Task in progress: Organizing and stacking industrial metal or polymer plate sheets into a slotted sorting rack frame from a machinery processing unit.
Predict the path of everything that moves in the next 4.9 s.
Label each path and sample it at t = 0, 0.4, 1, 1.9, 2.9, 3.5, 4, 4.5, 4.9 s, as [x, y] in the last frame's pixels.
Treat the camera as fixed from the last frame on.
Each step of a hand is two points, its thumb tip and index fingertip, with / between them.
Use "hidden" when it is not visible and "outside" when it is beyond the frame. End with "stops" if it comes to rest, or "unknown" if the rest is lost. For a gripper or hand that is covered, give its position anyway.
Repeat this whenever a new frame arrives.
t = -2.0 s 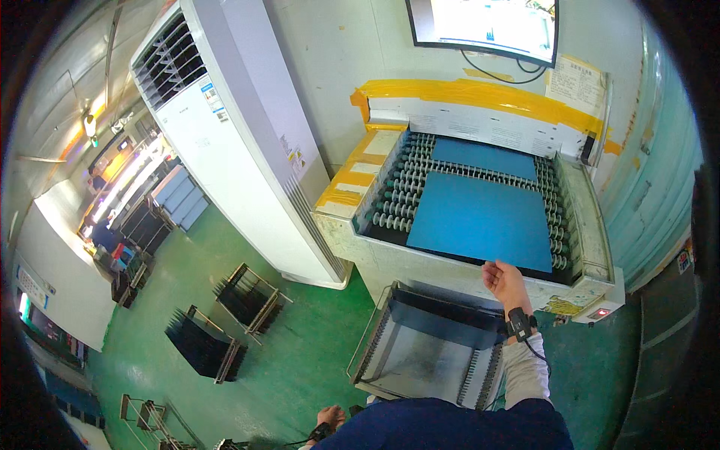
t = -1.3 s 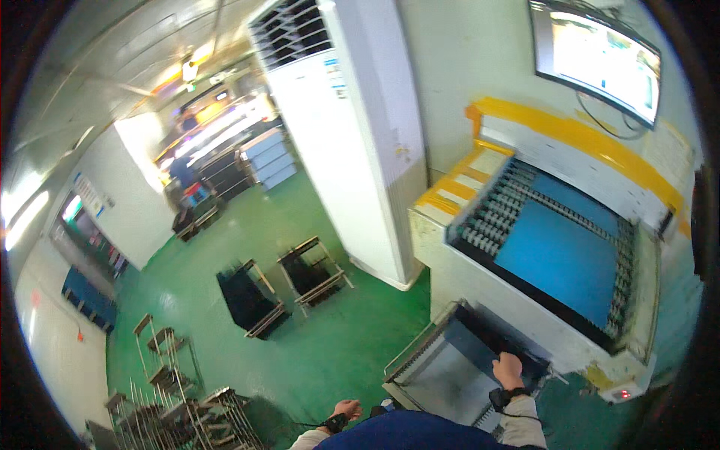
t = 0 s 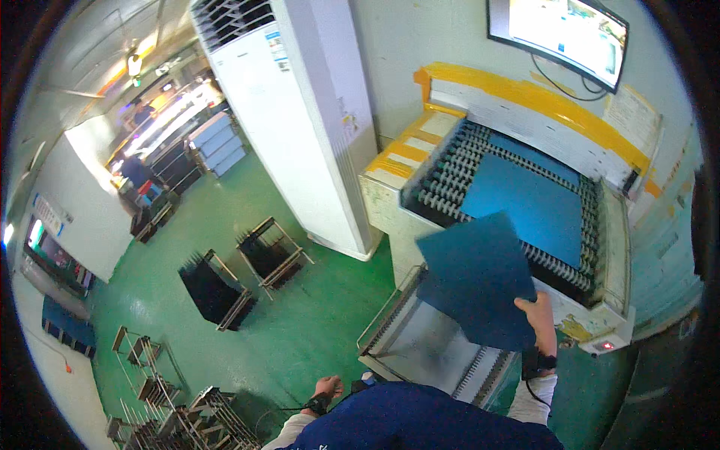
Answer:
blue plate sheet: [477, 281] [514, 276] [510, 272] stops
right hand: [516, 303]/[520, 297] [533, 308]/[525, 305] [484, 312]/[475, 317] stops

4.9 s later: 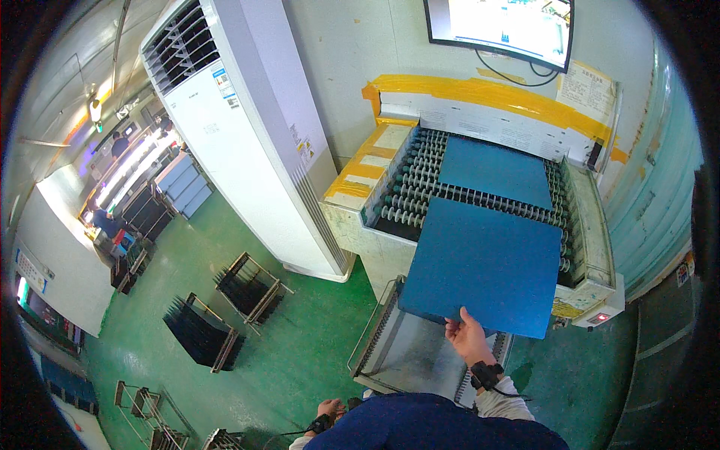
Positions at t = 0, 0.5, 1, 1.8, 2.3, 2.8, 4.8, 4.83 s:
blue plate sheet: [484, 265] [490, 240] [490, 236] [492, 233] [473, 223] stops
right hand: [466, 308]/[457, 315] [474, 274]/[469, 280] [473, 270]/[467, 276] [473, 263]/[467, 269] [462, 273]/[455, 280] [451, 312]/[457, 309] [457, 312]/[463, 307] [457, 312]/[463, 307]

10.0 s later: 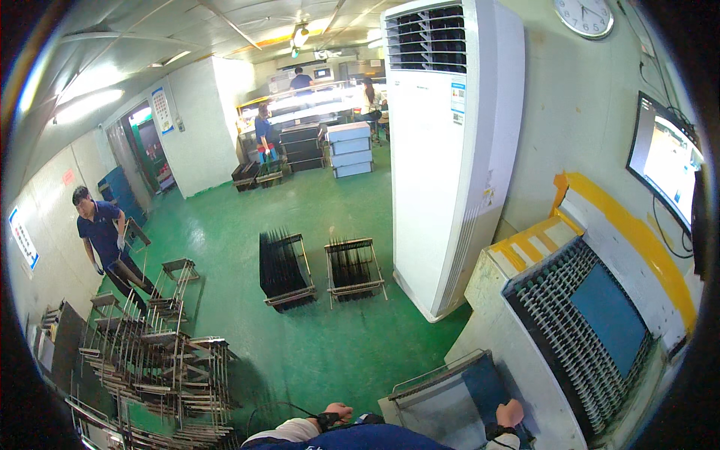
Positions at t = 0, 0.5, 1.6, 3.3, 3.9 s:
blue plate sheet: [488, 394] [488, 394] [487, 397] [584, 351] [575, 350]
right hand: [505, 407]/[510, 407] [506, 408]/[512, 406] [503, 408]/[511, 404] [572, 392]/[571, 398] [577, 388]/[575, 387]

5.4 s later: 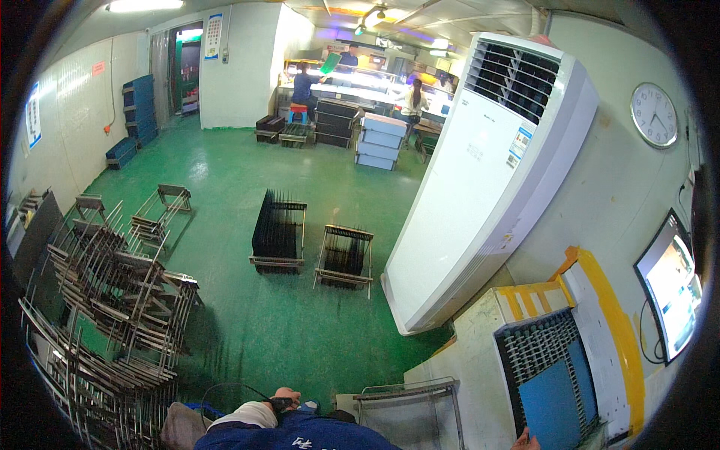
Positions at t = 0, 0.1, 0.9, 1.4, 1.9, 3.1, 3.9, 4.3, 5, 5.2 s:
blue plate sheet: [550, 408] [551, 407] [548, 401] [555, 399] [556, 401] [569, 391] stops
right hand: [529, 441]/[528, 436] [530, 439]/[528, 434] [539, 432]/[534, 429] [545, 425]/[542, 420] [541, 424]/[540, 421] [536, 429]/[534, 422] [520, 423]/[515, 417] [511, 422]/[506, 419] [492, 431]/[484, 429] [485, 443]/[478, 441]

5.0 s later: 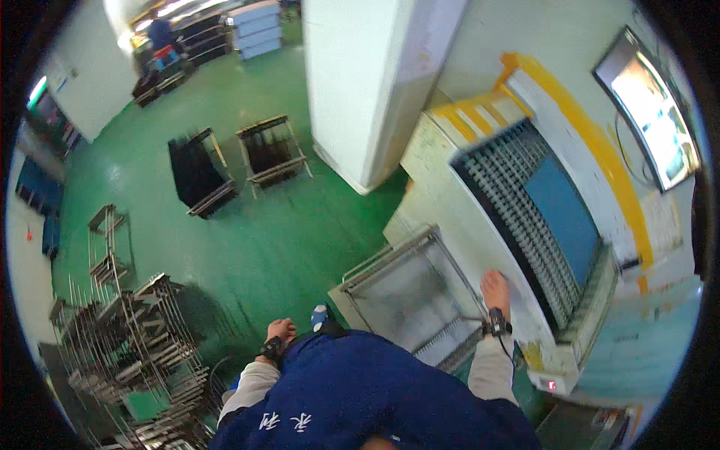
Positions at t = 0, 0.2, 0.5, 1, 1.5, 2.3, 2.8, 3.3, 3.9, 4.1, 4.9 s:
slotted metal rack frame: [414, 301] [414, 301] [414, 301] [428, 300] [423, 295] [412, 306] [401, 319] [403, 318] [408, 318] [411, 311] [353, 327]
left hand: [288, 320]/[291, 323] [288, 320]/[290, 323] [286, 322]/[288, 326] [291, 300]/[291, 303] [335, 276]/[333, 273] [326, 294]/[325, 297] [339, 289]/[336, 291] [338, 289]/[335, 289] [343, 287]/[341, 286] [342, 285]/[340, 287] [321, 317]/[319, 321]
right hand: [499, 274]/[490, 272] [496, 289]/[489, 287] [487, 314]/[481, 314] [480, 303]/[473, 309] [473, 304]/[470, 308] [467, 306]/[468, 304] [380, 381]/[376, 391] [374, 384]/[375, 386] [390, 380]/[390, 388] [435, 375]/[437, 382] [416, 324]/[419, 318]

